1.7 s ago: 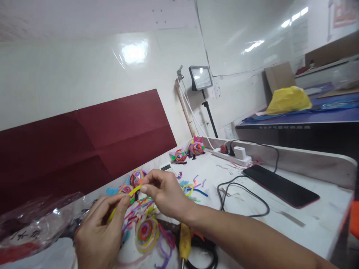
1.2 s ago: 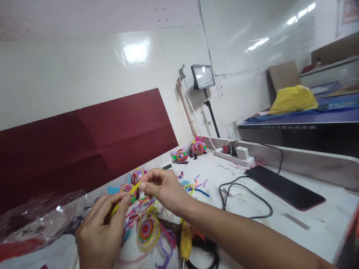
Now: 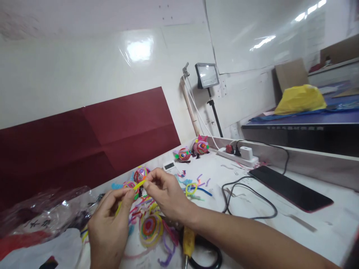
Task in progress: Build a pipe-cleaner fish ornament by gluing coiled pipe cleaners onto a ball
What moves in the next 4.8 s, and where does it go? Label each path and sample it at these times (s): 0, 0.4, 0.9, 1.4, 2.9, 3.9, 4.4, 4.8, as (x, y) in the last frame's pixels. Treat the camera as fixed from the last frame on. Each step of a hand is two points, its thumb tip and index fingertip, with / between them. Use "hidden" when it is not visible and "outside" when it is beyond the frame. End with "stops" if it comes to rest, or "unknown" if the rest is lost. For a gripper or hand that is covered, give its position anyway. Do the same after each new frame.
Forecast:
yellow pipe cleaner: (137, 186) (137, 187) (140, 193) (138, 189) (140, 190) (143, 196) (142, 190) (141, 191)
right hand: (144, 184)/(147, 187) (139, 186)/(143, 188) (148, 192)/(148, 198) (144, 190)/(146, 194) (145, 190)/(147, 195) (150, 195)/(149, 199) (143, 191)/(146, 194) (139, 198)/(142, 195)

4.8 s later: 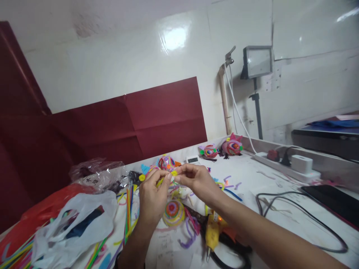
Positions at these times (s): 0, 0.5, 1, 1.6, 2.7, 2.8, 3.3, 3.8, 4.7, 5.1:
right hand: (173, 178)/(175, 177) (179, 178)/(180, 183) (176, 175)/(178, 177) (176, 177)/(176, 180) (173, 180)/(174, 177) (174, 180)/(174, 179) (179, 179)/(178, 183) (175, 177)/(178, 178) stops

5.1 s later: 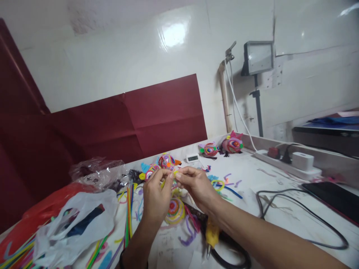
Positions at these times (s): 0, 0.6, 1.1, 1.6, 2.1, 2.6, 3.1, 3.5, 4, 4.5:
yellow pipe cleaner: (174, 173) (174, 177) (175, 174) (174, 178) (175, 177) (174, 175) (133, 212) (175, 175) stops

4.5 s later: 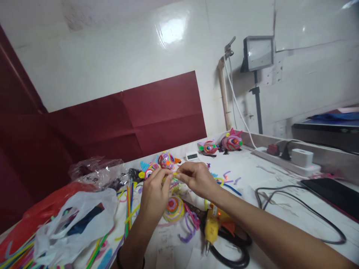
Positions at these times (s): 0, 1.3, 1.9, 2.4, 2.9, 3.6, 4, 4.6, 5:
yellow pipe cleaner: (174, 175) (173, 177) (175, 180) (158, 199) (163, 195) (145, 168) (142, 164) (140, 159) (134, 160)
left hand: (170, 175)/(174, 176) (169, 176)/(174, 178) (171, 176)/(174, 181) (158, 166)/(155, 170) (155, 165)/(154, 168) (153, 164)/(154, 169) (155, 161)/(155, 169) (160, 158)/(160, 160) (158, 159)/(157, 158)
right hand: (177, 177)/(176, 180) (176, 177)/(173, 179) (177, 181)/(178, 184) (163, 204)/(167, 198) (163, 203)/(168, 207) (161, 188)/(163, 181) (161, 181)/(158, 174) (163, 172)/(167, 165) (166, 166)/(168, 164)

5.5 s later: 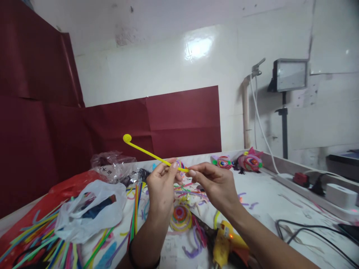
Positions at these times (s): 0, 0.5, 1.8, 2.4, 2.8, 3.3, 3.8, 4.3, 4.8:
yellow pipe cleaner: (156, 157) (168, 151) (166, 152) (169, 153) (157, 157) (167, 152) (196, 155) (160, 155) (161, 152)
left hand: (178, 162)/(176, 160) (188, 170)/(189, 167) (183, 168)/(184, 163) (183, 168)/(185, 166) (177, 164)/(176, 160) (182, 169)/(185, 166) (189, 175)/(195, 182) (181, 166)/(180, 163) (180, 165)/(183, 176)
right hand: (190, 171)/(188, 174) (205, 182)/(198, 187) (193, 178)/(194, 187) (194, 179)/(192, 185) (185, 174)/(185, 176) (192, 179)/(192, 185) (200, 183)/(194, 187) (184, 176)/(182, 180) (188, 176)/(188, 185)

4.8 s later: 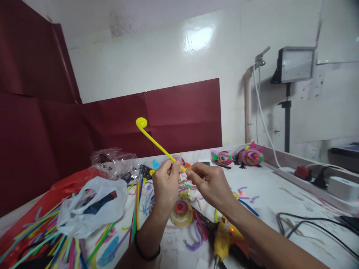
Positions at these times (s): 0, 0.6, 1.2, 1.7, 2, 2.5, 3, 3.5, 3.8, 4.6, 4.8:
yellow pipe cleaner: (160, 147) (189, 148) (162, 153) (178, 147) (186, 151) (165, 159) (164, 154) (185, 153) (167, 159) (170, 153) (181, 151)
left hand: (179, 160)/(183, 172) (190, 168)/(189, 183) (178, 160)/(181, 170) (186, 166)/(185, 180) (190, 170)/(190, 182) (179, 159)/(178, 172) (181, 163)/(179, 178) (188, 169)/(188, 182) (180, 161)/(179, 174) (183, 165)/(183, 179) (189, 170)/(189, 183)
right hand: (189, 171)/(188, 180) (199, 177)/(198, 185) (187, 170)/(186, 176) (193, 175)/(195, 185) (198, 177)/(197, 183) (187, 170)/(187, 176) (190, 172)/(191, 180) (197, 176)/(196, 183) (187, 171)/(187, 177) (191, 174)/(193, 182) (197, 177)/(197, 185)

